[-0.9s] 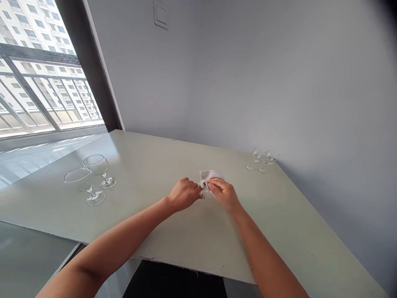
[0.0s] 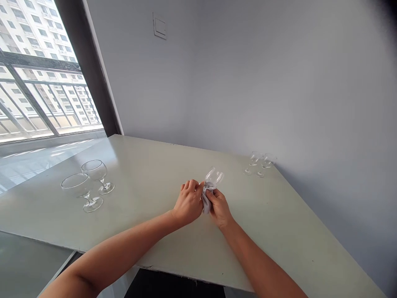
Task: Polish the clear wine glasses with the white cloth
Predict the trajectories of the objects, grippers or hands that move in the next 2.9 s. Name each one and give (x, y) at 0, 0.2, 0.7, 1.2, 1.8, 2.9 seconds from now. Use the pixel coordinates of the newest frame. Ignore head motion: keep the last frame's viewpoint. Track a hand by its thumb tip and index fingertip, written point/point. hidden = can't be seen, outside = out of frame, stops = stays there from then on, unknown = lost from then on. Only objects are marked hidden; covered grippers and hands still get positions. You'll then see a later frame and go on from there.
white cloth: (207, 199) (208, 201) (203, 203) (211, 186) (210, 198) (193, 207)
small clear wine glass: (212, 180) (209, 182) (196, 187) (185, 184) (188, 176) (184, 175)
left hand: (201, 197)/(206, 184) (200, 185)/(201, 180) (201, 190)/(197, 179) (191, 178)/(185, 176) (192, 175)/(193, 175) (194, 183)/(181, 165)
right hand: (206, 190)/(205, 189) (209, 188)/(207, 189) (201, 202)/(200, 201) (207, 196)/(205, 193) (212, 190)/(210, 186) (201, 197)/(197, 193)

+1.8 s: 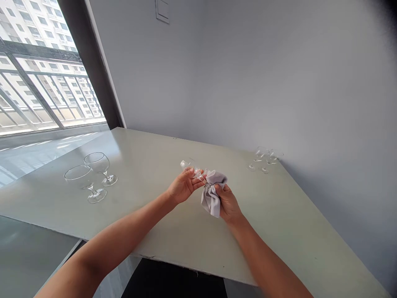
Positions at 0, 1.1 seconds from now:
white cloth: (213, 193) (195, 201)
left hand: (194, 169)/(196, 169) (197, 178)/(184, 159)
right hand: (215, 185)/(213, 181) (204, 192)/(200, 187)

